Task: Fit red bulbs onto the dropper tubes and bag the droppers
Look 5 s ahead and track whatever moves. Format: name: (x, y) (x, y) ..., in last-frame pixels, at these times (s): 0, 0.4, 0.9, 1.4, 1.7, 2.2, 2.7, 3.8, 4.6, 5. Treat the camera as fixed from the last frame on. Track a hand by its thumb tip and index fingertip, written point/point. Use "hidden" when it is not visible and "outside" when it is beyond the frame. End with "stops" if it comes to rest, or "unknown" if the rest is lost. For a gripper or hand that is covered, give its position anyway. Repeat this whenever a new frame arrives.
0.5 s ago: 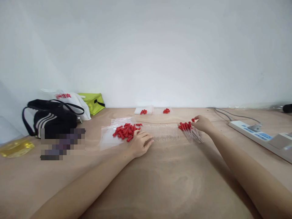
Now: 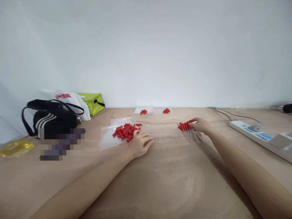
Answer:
glass dropper with red bulb: (194, 127) (195, 130) (196, 132) (196, 134) stops
red rubber bulb: hidden hidden hidden hidden hidden (130, 131) (151, 145) (149, 138) (150, 139) (151, 142)
clear glass dropper tube: hidden hidden hidden hidden hidden (176, 132) (179, 133) (163, 131) (158, 140) (158, 142)
left hand: (153, 141)/(154, 142) (153, 141)/(154, 143) (153, 141)/(154, 143) (135, 126)/(135, 128) (130, 126)/(128, 127) (135, 130)/(131, 132) (148, 147)/(149, 146) (149, 140)/(152, 139) (151, 140)/(153, 141) (152, 142)/(153, 145)
right hand: (189, 125)/(189, 124) (190, 126)/(191, 128) (192, 131)/(191, 130) (188, 117)/(187, 117) (165, 136)/(164, 137) (173, 127)/(173, 130) (179, 131)/(181, 133) (167, 133)/(165, 134) (163, 142)/(158, 142) (164, 142)/(159, 144)

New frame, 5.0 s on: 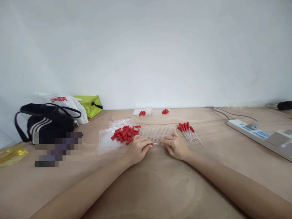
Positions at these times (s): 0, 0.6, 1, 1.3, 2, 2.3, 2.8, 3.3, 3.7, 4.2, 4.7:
red rubber bulb: (151, 144) (151, 147) (152, 142) (180, 118) (192, 124) (188, 124) hidden hidden hidden hidden hidden
clear glass dropper tube: (158, 144) (158, 146) (159, 143) (186, 126) (198, 130) (194, 132) hidden hidden hidden hidden hidden
red rubber bulb: hidden hidden hidden hidden hidden hidden (131, 140) (131, 138) (144, 138) (151, 145) (152, 145)
clear glass dropper tube: hidden hidden hidden hidden hidden hidden (177, 134) (176, 126) (168, 135) (162, 142) (160, 145)
left hand: (152, 144)/(153, 147) (154, 148)/(154, 149) (152, 144)/(154, 142) (145, 139)/(144, 133) (146, 140)/(143, 139) (146, 139)/(143, 138) (134, 147)/(131, 140) (131, 142)/(129, 143) (142, 140)/(141, 141) (153, 146)/(155, 147) (154, 147)/(156, 149)
right hand: (164, 144)/(159, 145) (162, 147)/(159, 151) (161, 143)/(162, 145) (182, 124)/(183, 123) (194, 134)/(193, 125) (190, 126)/(190, 124) (180, 132)/(180, 131) (178, 129)/(179, 130) (175, 140)/(168, 136) (166, 144)/(163, 145) (165, 146)/(160, 146)

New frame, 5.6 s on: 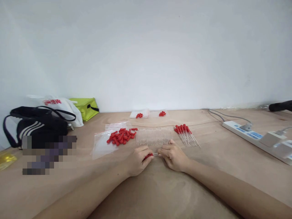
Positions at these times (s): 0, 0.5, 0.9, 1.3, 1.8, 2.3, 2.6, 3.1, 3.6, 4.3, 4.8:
red rubber bulb: (149, 156) (150, 152) (161, 129) (185, 123) (186, 126) hidden hidden hidden hidden hidden hidden
clear glass dropper tube: (157, 154) (156, 151) (170, 132) (192, 128) (191, 134) hidden hidden hidden hidden hidden hidden
red rubber bulb: hidden hidden hidden hidden hidden hidden hidden (130, 134) (136, 130) (146, 148) (146, 151)
clear glass dropper tube: hidden hidden hidden hidden hidden hidden hidden (171, 136) (170, 130) (155, 148) (154, 151)
left hand: (152, 156)/(153, 159) (152, 153)/(153, 155) (148, 151)/(147, 149) (151, 153)/(143, 159) (151, 153)/(143, 159) (151, 154)/(143, 159) (143, 145)/(139, 149) (132, 134)/(135, 136) (137, 133)/(138, 134) (146, 150)/(149, 151) (147, 151)/(149, 155)
right hand: (161, 154)/(161, 159) (157, 153)/(157, 156) (171, 134)/(169, 136) (188, 128)/(189, 123) (188, 132)/(185, 127) (190, 126)/(190, 126) (171, 135)/(171, 136) (174, 134)/(175, 133) (171, 131)/(169, 130) (157, 149)/(154, 149) (156, 151)/(155, 154)

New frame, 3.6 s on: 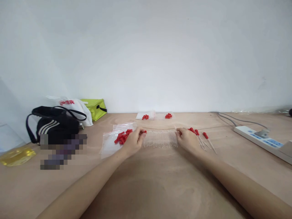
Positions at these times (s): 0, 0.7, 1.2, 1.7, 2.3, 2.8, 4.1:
red rubber bulb: (143, 131) (153, 150) (153, 153) (152, 152) (153, 154) (152, 152) (180, 131)
clear glass dropper tube: (177, 133) (162, 150) (161, 153) (161, 152) (162, 153) (161, 151) (184, 139)
left hand: (144, 134)/(145, 135) (153, 151)/(156, 153) (154, 153)/(156, 156) (155, 153)/(157, 155) (159, 155)/(157, 155) (156, 153)/(155, 153) (154, 152)/(155, 151)
right hand: (178, 134)/(176, 132) (164, 151)/(161, 151) (163, 153)/(162, 157) (166, 153)/(164, 155) (166, 153)/(165, 156) (167, 152)/(166, 155) (182, 137)/(182, 139)

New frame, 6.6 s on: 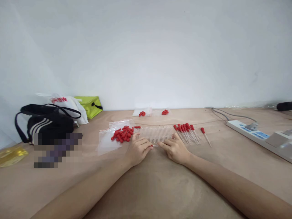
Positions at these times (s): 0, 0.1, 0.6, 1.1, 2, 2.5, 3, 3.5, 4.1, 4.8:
red rubber bulb: (151, 147) (150, 147) (151, 145) (151, 146) (150, 145) (149, 146) (173, 123) (175, 126) stops
clear glass dropper tube: (157, 145) (157, 145) (157, 145) (157, 146) (158, 145) (158, 145) (178, 129) (179, 134) hidden hidden
left hand: (152, 146)/(153, 148) (153, 147)/(153, 148) (153, 145)/(153, 147) (153, 147)/(153, 149) (153, 146)/(152, 147) (154, 148)/(153, 149) (148, 145)/(150, 136) (149, 144)/(148, 139) (135, 125)/(138, 125) (143, 134)/(146, 129)
right hand: (166, 145)/(158, 145) (166, 146)/(159, 146) (161, 145)/(155, 146) (164, 146)/(158, 148) (163, 145)/(161, 148) (160, 145)/(160, 148) (179, 129)/(178, 128) (179, 133)/(178, 133) (174, 131)/(175, 133) (171, 134)/(169, 134)

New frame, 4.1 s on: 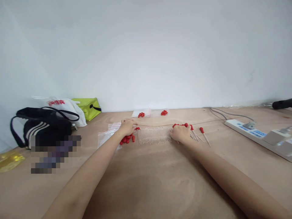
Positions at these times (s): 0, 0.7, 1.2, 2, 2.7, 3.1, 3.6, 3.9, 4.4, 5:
red rubber bulb: (137, 128) (140, 133) (146, 145) (150, 147) (148, 146) (148, 148) (148, 148) (162, 124) (174, 128) hidden
clear glass dropper tube: (172, 135) (168, 134) (159, 144) (157, 146) (158, 145) (157, 147) (157, 147) (171, 130) (179, 136) hidden
left hand: (135, 127)/(137, 127) (142, 136)/(145, 131) (149, 147)/(147, 144) (151, 147)/(154, 149) (152, 148)/(151, 147) (152, 148)/(152, 150) (152, 149)/(152, 148) (148, 147)/(146, 133) (145, 146)/(146, 143) (133, 136)/(132, 134)
right hand: (173, 132)/(175, 134) (170, 135)/(168, 135) (163, 146)/(159, 146) (162, 146)/(156, 147) (163, 144)/(161, 145) (163, 147)/(160, 149) (160, 147)/(160, 150) (171, 133)/(170, 132) (183, 130)/(184, 128) (172, 132)/(175, 135)

